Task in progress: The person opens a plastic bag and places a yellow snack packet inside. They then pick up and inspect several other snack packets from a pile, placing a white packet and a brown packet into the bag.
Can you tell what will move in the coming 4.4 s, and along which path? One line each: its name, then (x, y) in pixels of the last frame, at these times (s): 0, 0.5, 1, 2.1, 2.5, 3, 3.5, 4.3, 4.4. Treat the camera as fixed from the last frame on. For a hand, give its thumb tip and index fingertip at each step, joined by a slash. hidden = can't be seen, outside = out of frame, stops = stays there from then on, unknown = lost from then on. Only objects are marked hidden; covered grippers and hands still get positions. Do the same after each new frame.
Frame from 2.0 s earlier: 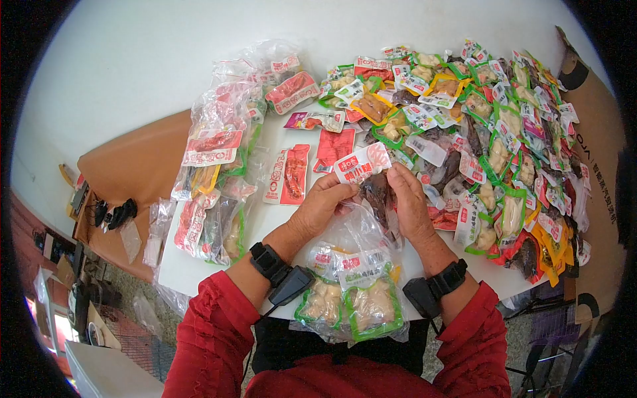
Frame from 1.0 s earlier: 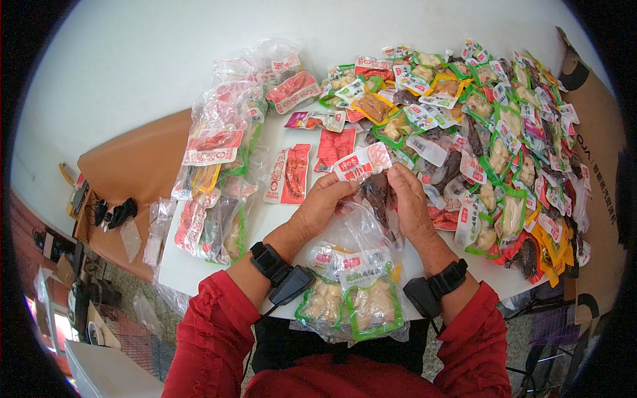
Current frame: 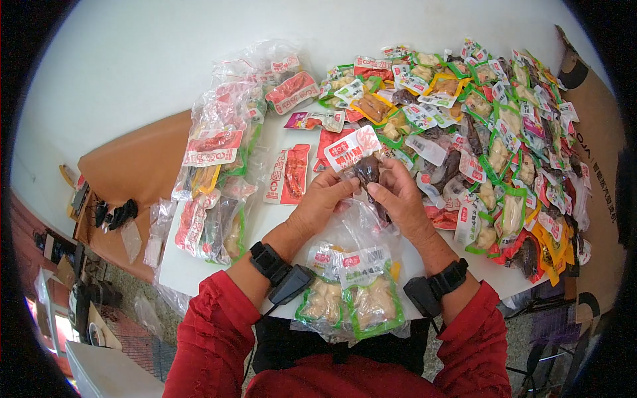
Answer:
brown duck leg snack packet: (366, 172) (386, 172) (370, 188) (369, 183) (369, 182) (376, 171) (365, 169) (412, 161) (400, 172)
clear plastic bag of snack packets: (351, 272) (351, 272) (351, 272) (351, 272) (351, 272) (351, 272) (351, 272) (365, 274) (367, 278)
left hand: (353, 177)/(359, 173) (364, 182)/(368, 174) (357, 185)/(370, 170) (340, 163)/(351, 172) (340, 162)/(352, 169) (347, 168)/(351, 175) (368, 188)/(368, 174) (370, 211)/(365, 201) (383, 206)/(371, 201)
right hand: (372, 186)/(376, 163) (401, 163)/(377, 162) (382, 181)/(357, 171) (383, 179)/(365, 178) (384, 180)/(365, 178) (386, 175)/(371, 169) (387, 169)/(383, 157) (442, 143)/(436, 140) (430, 147)/(424, 143)

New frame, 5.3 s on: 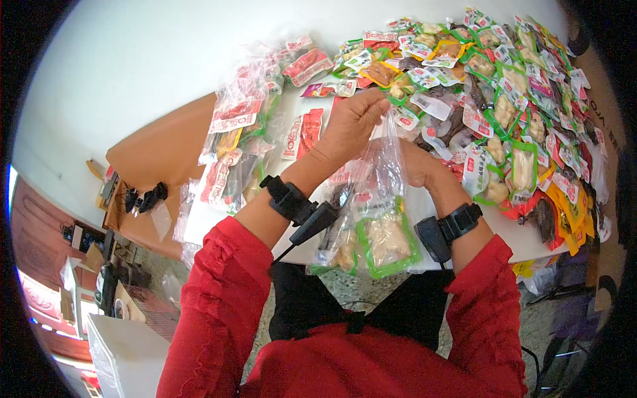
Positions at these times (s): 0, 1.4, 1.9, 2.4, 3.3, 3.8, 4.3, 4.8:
white and purple snack packet: (328, 89) (320, 90) (315, 64) (378, 99) (375, 105) (366, 106) (359, 112) (362, 116)
left hand: (385, 102)/(385, 109) (361, 133)/(362, 124) (355, 125)/(351, 111) (346, 127)/(366, 125) (357, 132)/(358, 119) (345, 121)/(349, 120) (348, 121)/(357, 133) (351, 123)/(360, 140)
right hand: (369, 159)/(356, 162) (326, 94)/(322, 83) (317, 73)/(310, 58) (379, 86)/(372, 89) (405, 93)/(395, 92) (400, 100)/(388, 97) (387, 111)/(377, 104) (384, 111)/(375, 103)

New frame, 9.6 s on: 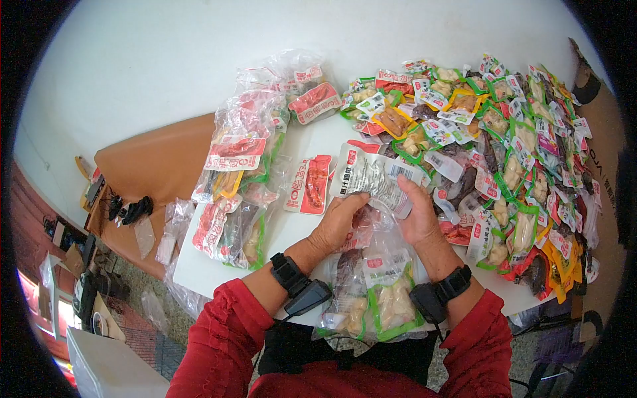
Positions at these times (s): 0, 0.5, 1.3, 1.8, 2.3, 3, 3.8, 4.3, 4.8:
white and purple snack packet: (379, 178) (386, 168) (377, 170) (404, 190) (401, 206) (396, 208) (398, 208) (395, 202) (395, 203)
left hand: (363, 195)/(373, 206) (354, 178)/(373, 180) (360, 180)/(366, 170) (390, 213)/(397, 199) (375, 189)/(384, 202) (379, 200)/(384, 201) (376, 197)/(384, 198) stops
right hand: (401, 178)/(391, 168) (403, 179)/(401, 159) (426, 162)/(417, 150) (406, 171)/(398, 168) (399, 194)/(393, 193) (394, 190)/(386, 198) (397, 189)/(386, 196) (398, 178)/(393, 180) (402, 178)/(402, 190)

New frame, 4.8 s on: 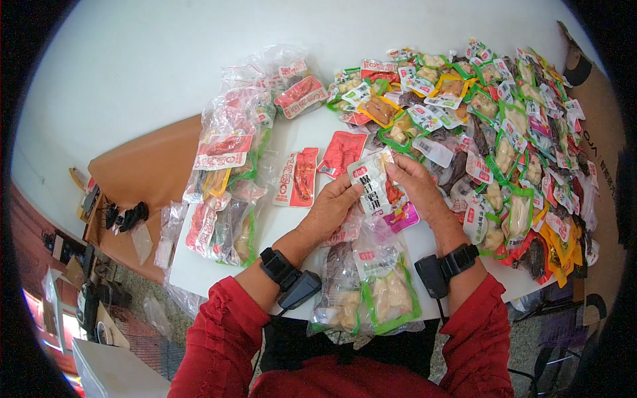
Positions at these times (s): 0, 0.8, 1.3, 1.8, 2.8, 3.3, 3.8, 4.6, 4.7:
brown duck leg snack packet: (337, 257) (337, 257) (337, 257) (337, 257) (337, 257) (348, 266) (305, 270) (318, 275) (325, 268)
clear plastic bag of snack packets: (363, 271) (363, 271) (363, 271) (363, 271) (373, 271) (370, 280) (331, 291) (332, 311) (329, 303)
white and purple snack packet: (383, 191) (382, 190) (381, 191) (381, 192) (387, 162) (384, 227) (362, 244) (333, 323) (336, 324)
left hand: (361, 186)/(372, 182) (359, 185)/(366, 185) (362, 188)/(367, 184) (361, 189)/(364, 188) (376, 201)/(367, 193) (367, 208)/(359, 198) (342, 180)/(341, 170) (367, 192)/(363, 178) (364, 191)/(358, 181)
right hand: (389, 165)/(390, 177) (388, 171)/(380, 169) (388, 173)/(381, 172) (388, 173)/(380, 171) (409, 142)/(400, 140) (375, 219)/(365, 198) (349, 245)/(363, 226) (377, 304)/(344, 301) (371, 249)/(351, 231)

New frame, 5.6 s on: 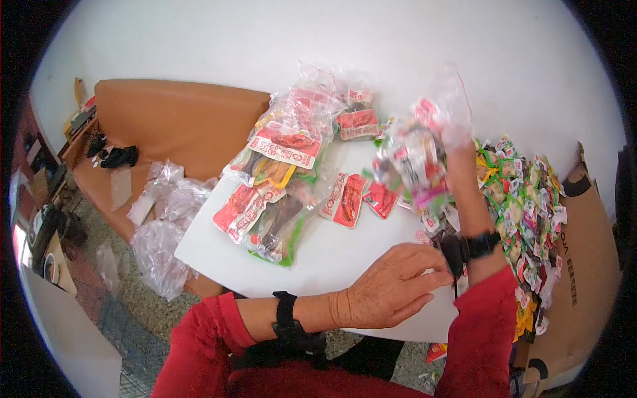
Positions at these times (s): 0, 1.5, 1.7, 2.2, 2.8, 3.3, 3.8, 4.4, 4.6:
clear plastic bag of snack packets: (420, 149) (357, 135) stops
white and purple snack packet: (418, 167) (361, 147) stops
empty crumpled translucent plastic bag: (549, 289) (549, 289) (551, 285) (545, 281) (541, 284) (536, 273) (546, 281) (552, 280) (557, 278)
left hand: (428, 294)/(450, 277) (403, 256)/(407, 259) (405, 268)/(410, 272) (414, 288)/(417, 293) (426, 300)/(428, 304) (444, 288)/(446, 289) (451, 300)/(453, 301) (433, 309)/(434, 311) (430, 310)/(431, 312)
right hand: (443, 130)/(436, 124) (536, 293)/(535, 286) (554, 296)/(553, 296) (557, 282)/(555, 285) (559, 283)/(560, 282) (554, 252)/(554, 254) (559, 256)/(563, 254) (573, 282)/(569, 285) (579, 278)/(577, 276)

